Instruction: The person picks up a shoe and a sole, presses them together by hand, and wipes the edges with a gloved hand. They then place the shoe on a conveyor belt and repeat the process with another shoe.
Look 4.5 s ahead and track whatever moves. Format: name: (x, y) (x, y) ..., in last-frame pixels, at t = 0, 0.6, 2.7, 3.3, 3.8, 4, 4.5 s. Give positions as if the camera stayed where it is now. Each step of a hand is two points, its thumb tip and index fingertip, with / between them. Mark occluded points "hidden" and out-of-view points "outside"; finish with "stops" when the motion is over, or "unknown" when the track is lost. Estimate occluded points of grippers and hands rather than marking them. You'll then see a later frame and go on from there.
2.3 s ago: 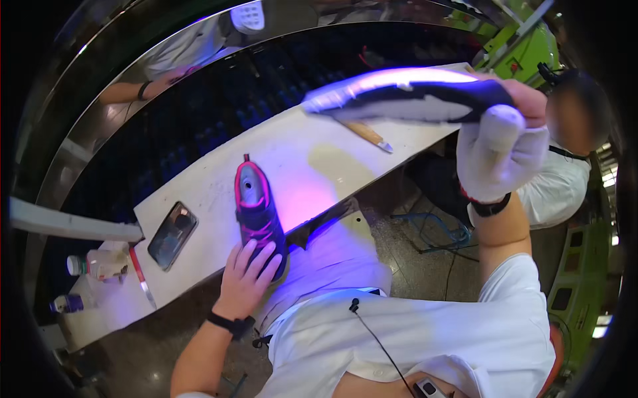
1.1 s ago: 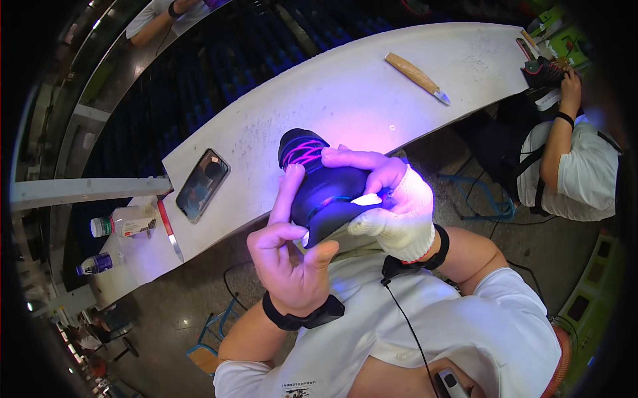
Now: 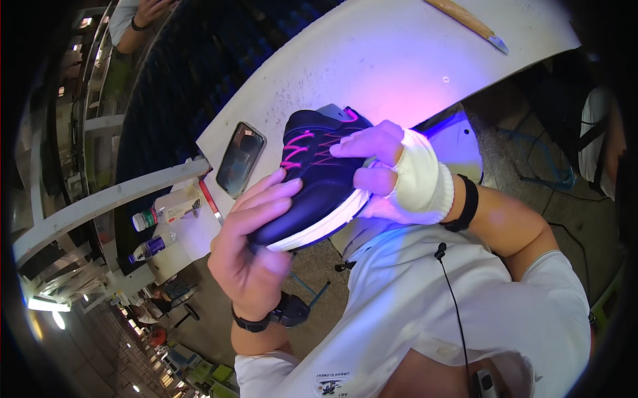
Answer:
black shoe upper with pink laces: (311, 174) (298, 183) (402, 117) (287, 133) (292, 106) (294, 94) (377, 61)
white and black shoe sole: (319, 225) (307, 222) (413, 150) (337, 112) (330, 43) (323, 65) (396, 29)
left hand: (276, 245)/(277, 198) (302, 245)/(269, 197) (397, 158)/(379, 137) (338, 166)/(268, 71) (322, 129)/(280, 79) (324, 105)/(286, 73) (412, 113)/(337, 46)
right hand: (360, 211)/(361, 178) (343, 203)/(356, 169) (453, 167)/(453, 139) (381, 86)/(330, 28) outside/(272, 1) (252, 48)/(244, 46) (394, 4)/outside

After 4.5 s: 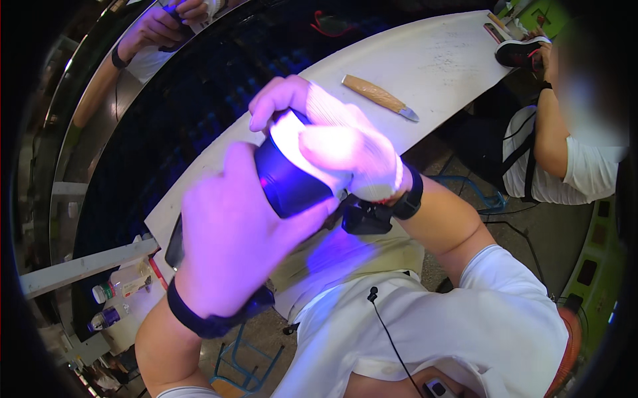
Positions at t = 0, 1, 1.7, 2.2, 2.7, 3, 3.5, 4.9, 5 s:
black shoe upper with pink laces: (289, 179) (265, 257) (263, 246) (251, 242) hidden hidden hidden hidden hidden
white and black shoe sole: (304, 149) (289, 272) (288, 261) (279, 270) hidden hidden hidden hidden hidden
black shoe upper with pink laces: hidden hidden hidden hidden (293, 35) (293, 35) (247, 66) (256, 212) (257, 216)
white and black shoe sole: hidden hidden hidden hidden (115, 8) (115, 8) hidden hidden (106, 82)
left hand: (321, 211)/(261, 160) (274, 302)/(231, 269) (259, 270)/(226, 245) (210, 276)/(190, 236) (246, 275)/(213, 255) (242, 274)/(217, 258) (253, 276)/(239, 265) (284, 236)/(233, 221) (296, 255)/(248, 235)
right hand: (296, 149)/(256, 125) (304, 251)/(296, 205) (306, 255)/(307, 220) (327, 224)/(297, 213) unknown

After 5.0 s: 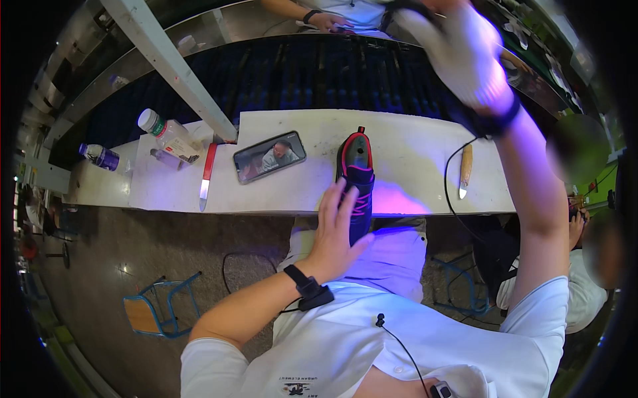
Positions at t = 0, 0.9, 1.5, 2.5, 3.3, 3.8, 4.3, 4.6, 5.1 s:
black shoe upper with pink laces: (356, 182) (410, 186) (403, 214) (352, 207) (324, 211) (412, 214) (426, 215) (406, 208) (401, 177)
white and black shoe sole: (409, 18) (438, 230) (427, 241) (372, 234) (343, 230) (427, 243) (447, 234) (426, 223) (400, 199)
left hand: (364, 230)/(351, 187) (415, 205)/(404, 192) (403, 261)/(369, 236) (360, 276)/(353, 214) (320, 243)/(298, 196) (373, 255)/(389, 222) (404, 245)/(409, 225) (384, 224)/(392, 208) (361, 217)/(366, 161)
right hand: (414, 26)/(409, 3) (444, 243)/(459, 223) (410, 254)/(433, 238) (358, 254)/(378, 229) (341, 231)/(351, 229) (425, 264)/(441, 217) (462, 245)/(468, 216) (428, 243)/(440, 223) (448, 194)/(435, 196)

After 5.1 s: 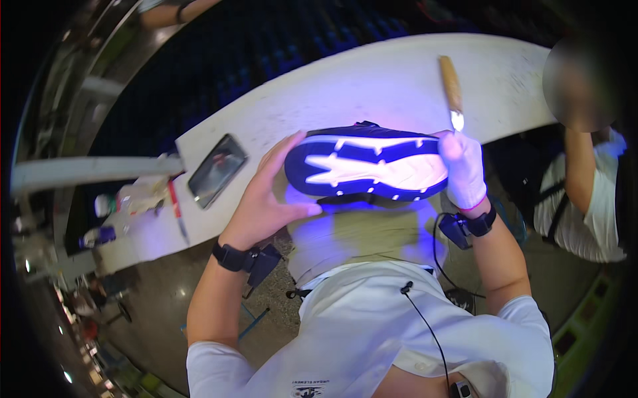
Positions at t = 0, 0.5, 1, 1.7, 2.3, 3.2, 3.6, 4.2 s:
black shoe upper with pink laces: (364, 132) (319, 149) (301, 132) (433, 206) (297, 201) hidden hidden hidden
white and black shoe sole: (365, 167) (361, 136) (332, 112) (453, 179) (318, 224) hidden hidden hidden
black shoe upper with pink laces: hidden hidden hidden hidden hidden (376, 4) (376, 4) (358, 16)
left hand: (322, 208)/(306, 136) (348, 203)/(320, 109) (336, 154)/(294, 113) (418, 235)/(419, 149) (286, 247)/(253, 213) (343, 259)/(315, 197) (316, 253)/(299, 223) (373, 24)/(347, 20)
right hand: (432, 136)/(420, 139) (356, 114)/(328, 97) (300, 59)/(281, 73) (455, 198)/(424, 135) (340, 215)/(342, 166) unknown

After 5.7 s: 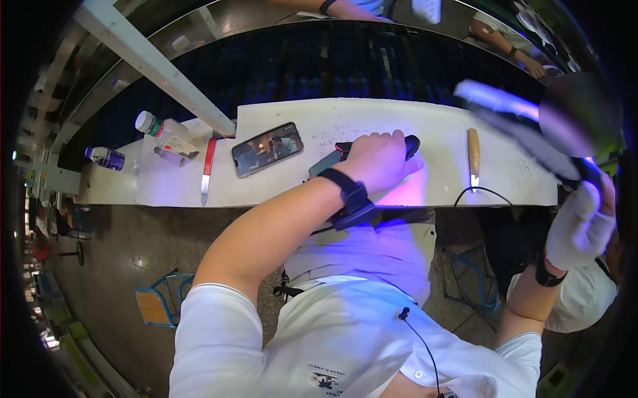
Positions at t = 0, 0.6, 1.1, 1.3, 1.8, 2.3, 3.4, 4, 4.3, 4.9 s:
black shoe upper with pink laces: (364, 156) (418, 164) (492, 189) (484, 194) (461, 188) (418, 183) (397, 157) (444, 177) (485, 184) (466, 167)
white and black shoe sole: (523, 129) (450, 218) (408, 232) (405, 244) (384, 251) (343, 251) (372, 233) (435, 232) (446, 224) (416, 211)
left hand: (403, 167)/(396, 148) (408, 191)/(380, 174) (397, 256)/(369, 221) (393, 260)/(361, 232) (388, 264)/(381, 213) (353, 292)/(342, 222) (331, 243)/(349, 179) (415, 244)/(401, 225) (418, 231)/(415, 208) (397, 214)/(399, 195)
right hand: (582, 184)/(590, 165) (469, 233)/(477, 207) (413, 244)/(431, 227) (404, 257)/(432, 234) (371, 273)/(389, 256) (362, 243)/(374, 228) (364, 234)/(391, 199) (452, 254)/(458, 199) (461, 234)/(473, 208) (435, 229)/(442, 214)

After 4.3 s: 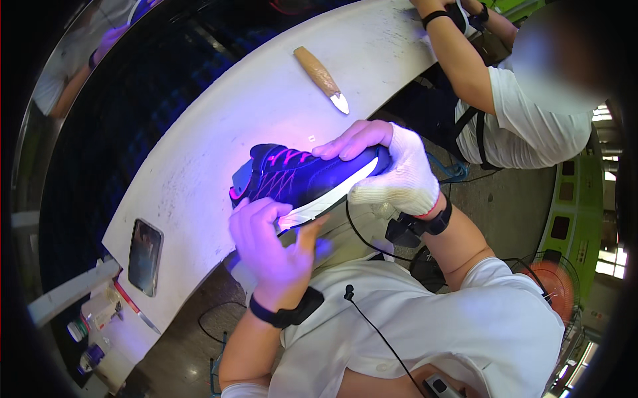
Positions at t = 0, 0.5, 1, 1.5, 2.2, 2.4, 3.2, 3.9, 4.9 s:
black shoe upper with pink laces: (299, 177) (271, 179) (187, 225) (183, 200) (298, 178) (337, 219) (225, 244) hidden hidden
white and black shoe sole: (329, 197) (291, 202) (218, 182) (224, 132) (311, 139) (343, 183) (252, 263) hidden hidden
black shoe upper with pink laces: hidden hidden hidden hidden hidden hidden hidden (243, 1) (233, 29)
left hand: (312, 219)/(282, 211) (278, 218)/(259, 207) (232, 245)/(165, 183) (222, 221)/(176, 179) (333, 203)/(254, 141) (329, 240)/(283, 179) (248, 293)/(195, 267) (228, 287)/(159, 264) (251, 24)/(212, 54)
right hand: (352, 203)/(346, 155) (328, 199)/(320, 182) (261, 141)/(236, 125) (207, 62)/(181, 102) (297, 123)/(236, 106) (356, 214)/(275, 161) (286, 233)/(250, 182) unknown

